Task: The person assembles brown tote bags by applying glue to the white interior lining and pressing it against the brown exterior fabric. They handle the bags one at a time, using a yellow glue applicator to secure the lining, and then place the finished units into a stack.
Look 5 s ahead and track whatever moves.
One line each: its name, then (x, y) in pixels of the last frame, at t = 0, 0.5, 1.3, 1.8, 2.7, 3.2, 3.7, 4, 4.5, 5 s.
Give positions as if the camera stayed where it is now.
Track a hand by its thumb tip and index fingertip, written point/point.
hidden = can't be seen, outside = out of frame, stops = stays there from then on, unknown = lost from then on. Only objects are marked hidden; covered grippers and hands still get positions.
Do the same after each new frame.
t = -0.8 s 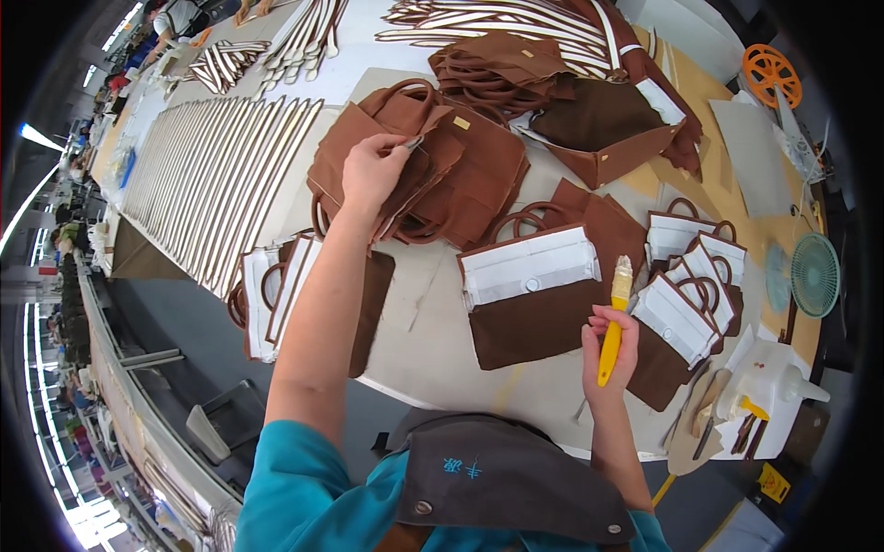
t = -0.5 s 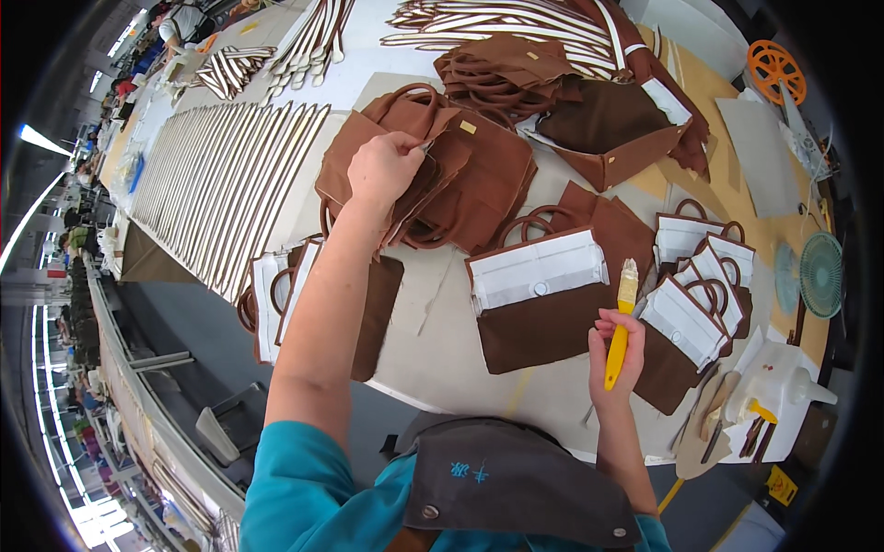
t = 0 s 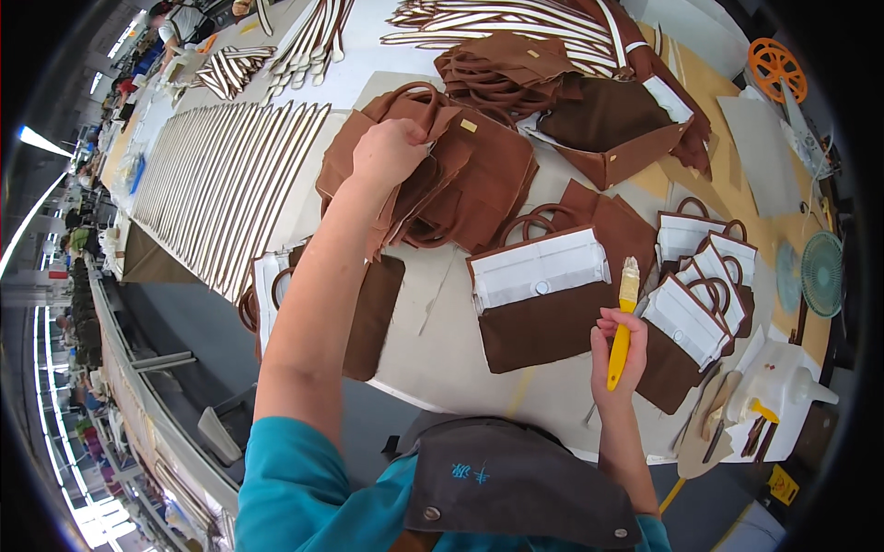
yellow-handled glue brush: (623, 323) (622, 323) (621, 323) (614, 324) (619, 330) (639, 321) (695, 389) (606, 412) (595, 380) (595, 378)
brown tote bag panel with white lining: (376, 157) (379, 156) (376, 156) (383, 158) (360, 159) (300, 171) (531, 362) (502, 356) (522, 367) (522, 370)
left hand: (418, 151)/(418, 144) (428, 162)/(429, 155) (424, 165)/(419, 160) (437, 188)/(429, 166) (327, 169)/(350, 159) (250, 207)/(279, 179) (470, 341)/(482, 347) (444, 342)/(442, 336) (544, 394)/(551, 379) (560, 387)/(553, 378)

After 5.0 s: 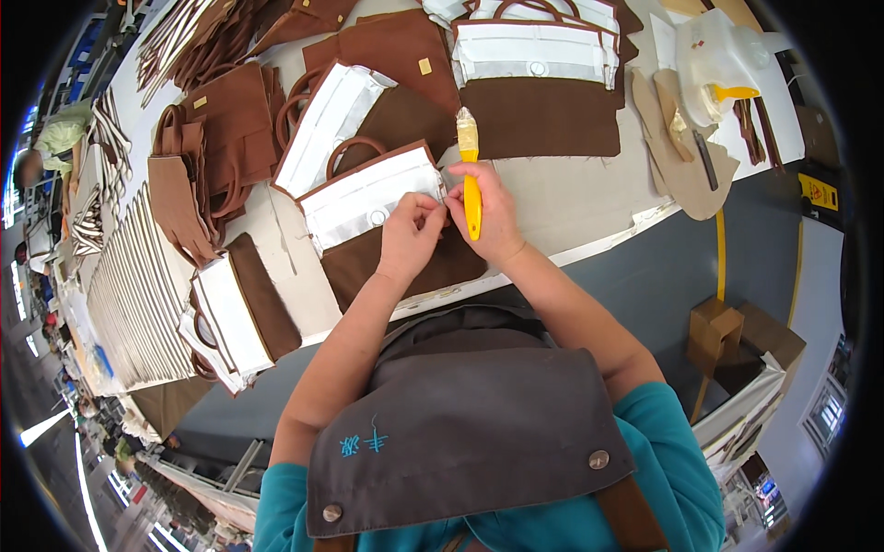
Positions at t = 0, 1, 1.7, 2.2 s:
yellow-handled glue brush: (470, 174) (460, 171) (608, 192) (555, 167)
left hand: (447, 212)/(436, 209) (433, 207)/(434, 215) (359, 260)/(343, 245) (350, 255)/(341, 244)
right hand: (453, 198)/(456, 171) (445, 197)/(445, 168) (607, 187)/(593, 171) (584, 158)/(558, 151)

